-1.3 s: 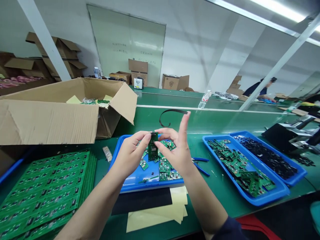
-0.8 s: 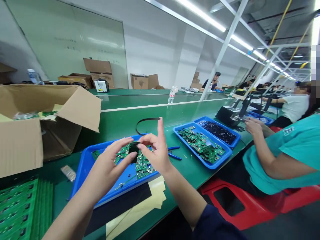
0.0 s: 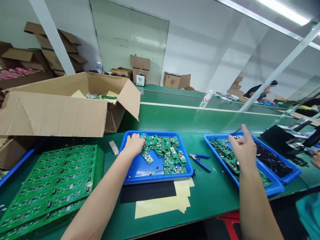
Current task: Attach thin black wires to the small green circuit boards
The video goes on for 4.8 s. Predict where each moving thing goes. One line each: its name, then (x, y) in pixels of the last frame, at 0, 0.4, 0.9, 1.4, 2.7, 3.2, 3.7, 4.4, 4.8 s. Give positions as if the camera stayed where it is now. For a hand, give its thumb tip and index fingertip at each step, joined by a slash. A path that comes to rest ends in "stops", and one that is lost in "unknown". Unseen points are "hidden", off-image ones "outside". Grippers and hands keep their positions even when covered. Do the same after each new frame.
small green circuit board: hidden hidden (150, 131) (154, 130) (155, 141) (148, 133) (148, 136) (158, 142) (162, 144)
thin black wire strip: (235, 132) (162, 126) (164, 135) (164, 135) hidden (159, 133) (157, 142) (177, 146) (175, 139)
left hand: (139, 149)/(143, 146) (142, 143)/(143, 144) (156, 127)/(153, 129) (157, 127)/(158, 130) (158, 132)/(158, 141) (148, 124)/(150, 125) (148, 127)/(150, 131) (160, 130)/(160, 137) (163, 134)/(168, 140)
right hand: (229, 138)/(243, 126) (172, 123)/(167, 115) (167, 128)/(164, 125) (164, 131)/(156, 125) (164, 133)/(157, 116) (163, 144)/(162, 115) (176, 130)/(173, 118) (168, 130)/(162, 131) (172, 129)/(163, 130)

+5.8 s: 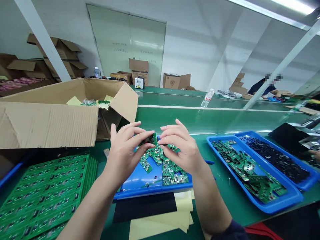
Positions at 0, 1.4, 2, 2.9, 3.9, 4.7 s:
small green circuit board: (150, 140) (152, 143) (156, 143) (155, 148) (150, 141) (153, 140)
thin black wire strip: (163, 145) (163, 155) (173, 145) hidden hidden hidden
left hand: (149, 143)/(152, 135) (154, 147)/(155, 137) (156, 152)/(160, 138) (155, 155)/(162, 146) (147, 144)/(153, 137) (147, 141)/(157, 134)
right hand: (165, 147)/(159, 151) (156, 145)/(157, 145) (162, 144)/(162, 144) (169, 143)/(162, 145) (161, 148)/(159, 147) (157, 147)/(153, 141)

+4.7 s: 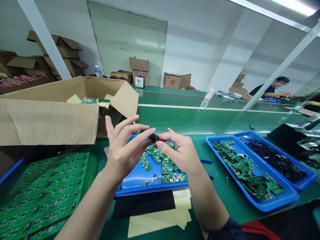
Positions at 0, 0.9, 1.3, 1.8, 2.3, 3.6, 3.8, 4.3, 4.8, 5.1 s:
small green circuit board: (153, 138) (152, 138) (154, 140) (149, 144) (167, 141) hidden hidden hidden hidden hidden
small green circuit board: (146, 164) (146, 164) (146, 164) (146, 164) (146, 164) (142, 163) (137, 162) (141, 137) (125, 133) hidden
thin black wire strip: hidden (165, 152) (164, 152) (173, 113) (185, 105) hidden hidden (152, 126) (160, 124) (159, 145)
left hand: (147, 139)/(157, 133) (148, 140)/(155, 132) (151, 142)/(156, 135) (144, 138)/(149, 141) (153, 141)/(156, 133) (134, 138)/(138, 121) (130, 137)/(133, 119) (127, 134)/(128, 116) (137, 132)/(128, 135) (149, 140)/(145, 140)
right hand: (157, 145)/(153, 139) (159, 145)/(156, 141) (157, 144)/(159, 144) (176, 138)/(179, 115) (174, 135)/(194, 106) (145, 170)/(144, 144) (145, 166)/(147, 142) (157, 135)/(154, 126) (163, 132)/(165, 120) (161, 141)/(155, 138)

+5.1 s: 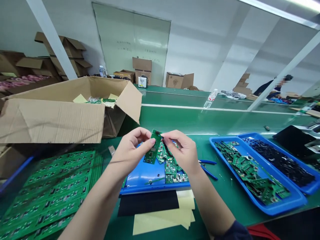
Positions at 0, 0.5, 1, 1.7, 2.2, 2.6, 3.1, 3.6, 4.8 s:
small green circuit board: (153, 147) (152, 149) (153, 151) (152, 152) (153, 153) (154, 151) (157, 155) (152, 141) (159, 140)
thin black wire strip: (165, 145) hidden hidden hidden hidden (165, 142) (165, 134) (164, 126) (172, 151)
left hand: (155, 140)/(151, 140) (155, 141)/(153, 143) (156, 143)/(155, 144) (156, 142)/(156, 144) (159, 142)/(159, 144) (157, 139)/(155, 145) (161, 143)/(159, 151) (155, 138)/(157, 141) (158, 141)/(162, 136)
right hand: (166, 141)/(161, 138) (164, 143)/(154, 138) (165, 145)/(153, 134) (163, 146)/(161, 124) (163, 145)/(161, 124) (163, 146)/(172, 119) (170, 139)/(166, 140) (176, 141)/(172, 138) (167, 145)/(162, 134)

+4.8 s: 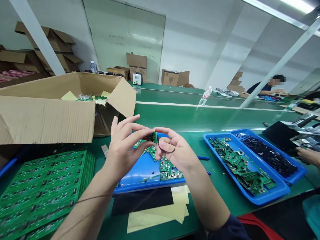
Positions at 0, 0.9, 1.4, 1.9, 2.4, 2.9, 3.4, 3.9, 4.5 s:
small green circuit board: (151, 138) (151, 137) (154, 139) (155, 140) (157, 146) (160, 147) (152, 139) (153, 136) (154, 137)
thin black wire strip: (164, 149) (162, 150) (159, 138) (158, 142) (165, 134) (169, 134) (165, 139) (161, 139) (160, 146)
left hand: (150, 140)/(155, 134) (152, 139)/(150, 133) (157, 146)/(155, 137) (158, 143)/(156, 133) (162, 149)/(162, 142) (161, 154)/(163, 143) (155, 144)/(155, 135) (151, 139)/(153, 133) (153, 140)/(153, 134)
right hand: (159, 144)/(154, 132) (159, 145)/(156, 134) (159, 144)/(162, 128) (160, 142)/(158, 144) (174, 134)/(174, 124) (168, 142)/(169, 145) (172, 143)/(164, 137) (163, 148)/(159, 134) (159, 144)/(159, 141)

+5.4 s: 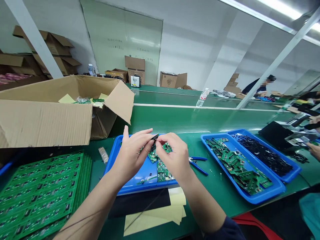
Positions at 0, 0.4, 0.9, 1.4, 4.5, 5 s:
small green circuit board: (154, 139) (156, 143) (156, 144) (148, 152) hidden hidden
left hand: (151, 143)/(156, 143) (155, 144)/(160, 143) (156, 146)/(159, 150) (149, 140)/(151, 143) outside (120, 236)/(121, 216)
right hand: (159, 143)/(155, 147) (163, 142)/(160, 150) (162, 144)/(162, 149) (159, 145)/(163, 118) (181, 188)/(180, 191) (123, 212)/(115, 201)

